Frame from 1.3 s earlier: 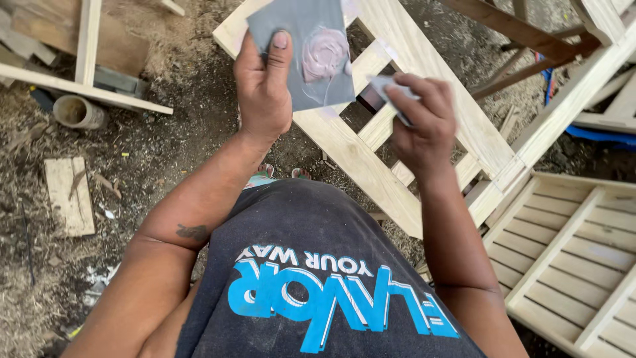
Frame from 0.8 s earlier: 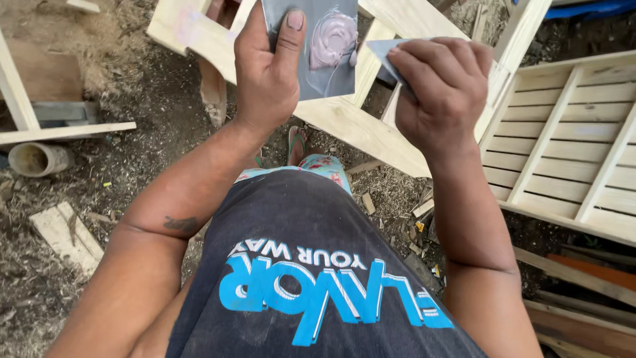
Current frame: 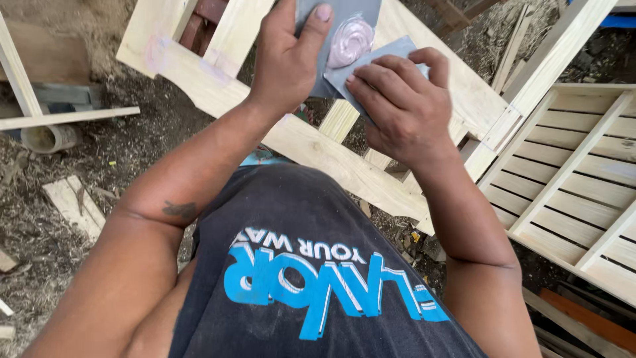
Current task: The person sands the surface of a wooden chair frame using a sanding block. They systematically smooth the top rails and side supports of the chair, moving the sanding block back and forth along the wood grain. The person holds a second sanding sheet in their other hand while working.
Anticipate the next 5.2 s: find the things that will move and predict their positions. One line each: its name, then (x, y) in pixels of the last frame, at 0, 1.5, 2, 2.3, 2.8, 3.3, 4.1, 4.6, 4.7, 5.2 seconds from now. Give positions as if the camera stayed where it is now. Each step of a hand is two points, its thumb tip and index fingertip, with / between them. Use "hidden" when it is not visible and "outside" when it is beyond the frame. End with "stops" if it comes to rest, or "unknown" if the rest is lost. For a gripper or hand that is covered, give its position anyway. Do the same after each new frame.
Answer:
large gray metal plate with pink putty: (336, 42) (205, 71) (207, 82) (202, 87) (206, 80) (196, 84) (272, 99) (295, 117) (298, 115) (142, 118)
small gray metal scraper: (376, 72) (363, 63) (372, 71) (376, 76) (385, 85) (371, 99) (330, 139) (323, 158) (308, 169) (335, 135)
left hand: (326, 15)/(327, 7) (176, 44)/(185, 49) (177, 59)/(184, 64) (175, 59)/(178, 61) (178, 59)/(188, 55) (173, 72)/(183, 60) (243, 87)/(257, 70) (292, 93)/(292, 104) (282, 90)/(283, 102) (108, 111)/(110, 100)
right hand: (365, 96)/(352, 82) (366, 66)/(370, 57) (402, 52)/(397, 51) unknown

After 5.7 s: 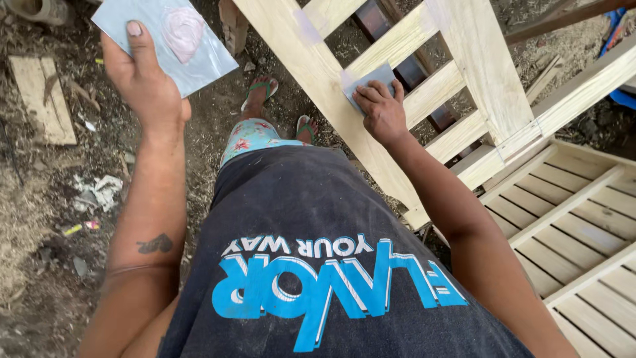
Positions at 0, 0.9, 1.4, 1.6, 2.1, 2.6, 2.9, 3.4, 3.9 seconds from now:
large gray metal plate with pink putty: (167, 35) (209, 121) (190, 132) (184, 134) (150, 100) (114, 103) (163, 111) (227, 130) (388, 180)
small gray metal scraper: (372, 87) (367, 96) (370, 94) (363, 117) (332, 94) (314, 105) (322, 96) (307, 174) (422, 220)
left hand: (131, 32)/(131, 10) (180, 124)/(176, 102) (153, 142)/(151, 116) (150, 143)/(146, 116) (110, 102)/(117, 74) (76, 100)/(91, 84) (128, 96)/(147, 85) (200, 124)/(211, 99) (377, 170)/(386, 152)
right hand: (370, 110)/(354, 98) (370, 110)/(355, 102) (373, 107)/(359, 100) (366, 128)/(352, 117) (333, 105)/(338, 102) (319, 118)/(321, 104) (322, 109)/(324, 99) (310, 189)/(318, 169) (434, 234)/(425, 226)

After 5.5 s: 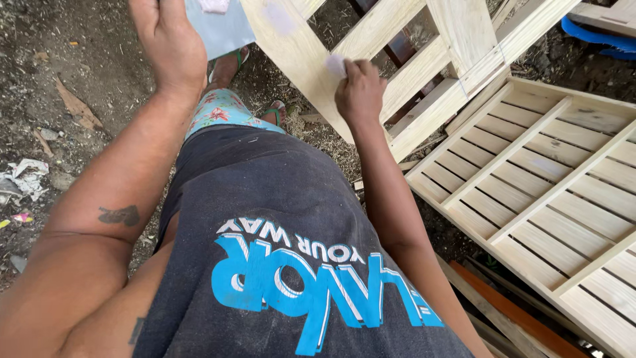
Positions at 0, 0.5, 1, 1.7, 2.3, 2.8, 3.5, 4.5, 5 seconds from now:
large gray metal plate with pink putty: (214, 12) (205, 13) hidden hidden (191, 126) (306, 73) outside (191, 15) outside
small gray metal scraper: (343, 68) (339, 69) (364, 51) (356, 61) (337, 61) (384, 101) (300, 80) (296, 119) (373, 137)
right hand: (343, 82)/(340, 62) (349, 75)/(330, 66) (365, 77)/(351, 72) (358, 80)/(346, 82) (343, 71)/(345, 63) (370, 126)/(395, 85) (313, 84)/(300, 39) (284, 134)/(265, 107) (369, 134)/(369, 123)

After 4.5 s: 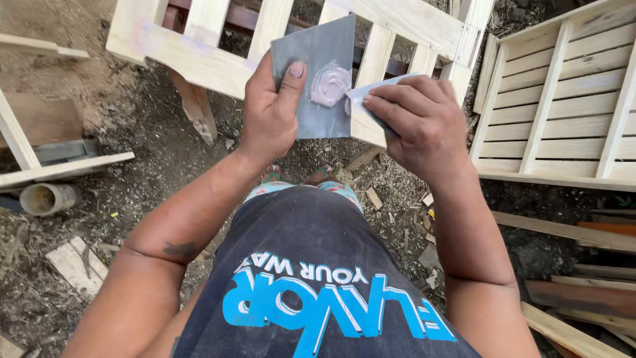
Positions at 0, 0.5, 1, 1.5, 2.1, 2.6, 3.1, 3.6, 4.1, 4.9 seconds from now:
large gray metal plate with pink putty: (316, 82) (275, 63) (256, 101) (264, 101) (248, 116) (348, 176) (369, 204) (384, 218) (379, 223) (387, 196)
small gray metal scraper: (383, 99) (421, 124) (407, 121) (404, 122) (426, 106) (427, 117) (421, 109) (425, 117) (422, 107) (424, 135)
left hand: (298, 67)/(309, 55) (248, 48)/(248, 33) (237, 92)/(234, 81) (246, 92)/(242, 81) (230, 117)/(225, 103) (338, 186)/(326, 176) (363, 217)/(350, 207) (379, 233)/(366, 222) (373, 237)/(362, 230) (377, 208)/(368, 196)
right hand: (378, 115)/(366, 100) (417, 124)/(412, 117) (413, 124)/(408, 117) (408, 127)/(405, 123) (424, 122)/(413, 123) (435, 133)/(422, 132) (427, 112)/(415, 117) (432, 126)/(420, 131) (432, 118)/(423, 124) (438, 136)/(423, 135)

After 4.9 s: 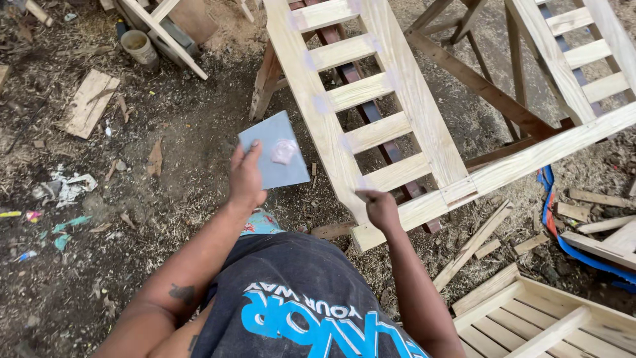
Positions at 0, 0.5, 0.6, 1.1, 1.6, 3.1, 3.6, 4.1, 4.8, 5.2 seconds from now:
large gray metal plate with pink putty: (274, 151) (265, 105) (251, 98) (247, 83) (278, 104) (286, 134) (289, 131) (313, 136) (363, 169) (291, 147)
small gray metal scraper: (362, 193) (311, 150) (306, 151) (313, 149) (294, 190) (373, 238) (376, 236) (352, 212) (381, 238) (380, 224)
left hand: (257, 143)/(262, 135) (246, 100)/(257, 95) (229, 90)/(242, 88) (226, 69)/(244, 65) (253, 80)/(273, 77) (271, 119)/(291, 119) (272, 116)/(291, 116) (301, 121)/(315, 123) (346, 139)/(345, 148) (281, 132)/(285, 128)
right hand: (371, 205)/(361, 193) (311, 166)/(304, 139) (307, 161)/(297, 135) (319, 142)/(318, 125) (309, 154)/(322, 143) (382, 236)/(391, 229) (382, 235)/(394, 230) (352, 218)/(351, 203) (385, 245)/(379, 233) (386, 231)/(382, 223)

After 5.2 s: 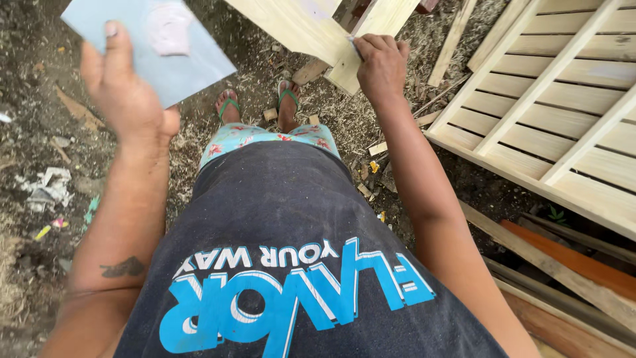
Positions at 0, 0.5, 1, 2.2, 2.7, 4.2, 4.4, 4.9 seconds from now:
large gray metal plate with pink putty: (154, 38) (188, 52) (280, 20) (178, 55) (168, 42) (40, 27) (17, 29) (15, 8)
small gray metal scraper: (356, 46) (367, 37) (350, 54) (367, 70) (343, 82) (299, 15) (284, 28) (266, 18)
left hand: (110, 28)/(115, 10) (147, 46)/(152, 27) outside/(261, 4) (118, 50)/(134, 24) (105, 30)/(127, 4) outside outside outside
right hand: (367, 51)/(357, 42) (367, 48)/(353, 40) (356, 63)/(344, 45) (361, 78)/(351, 75) (342, 87)/(336, 69) (304, 28)/(309, 2) (288, 48)/(297, 24) (269, 34)/(263, 16)

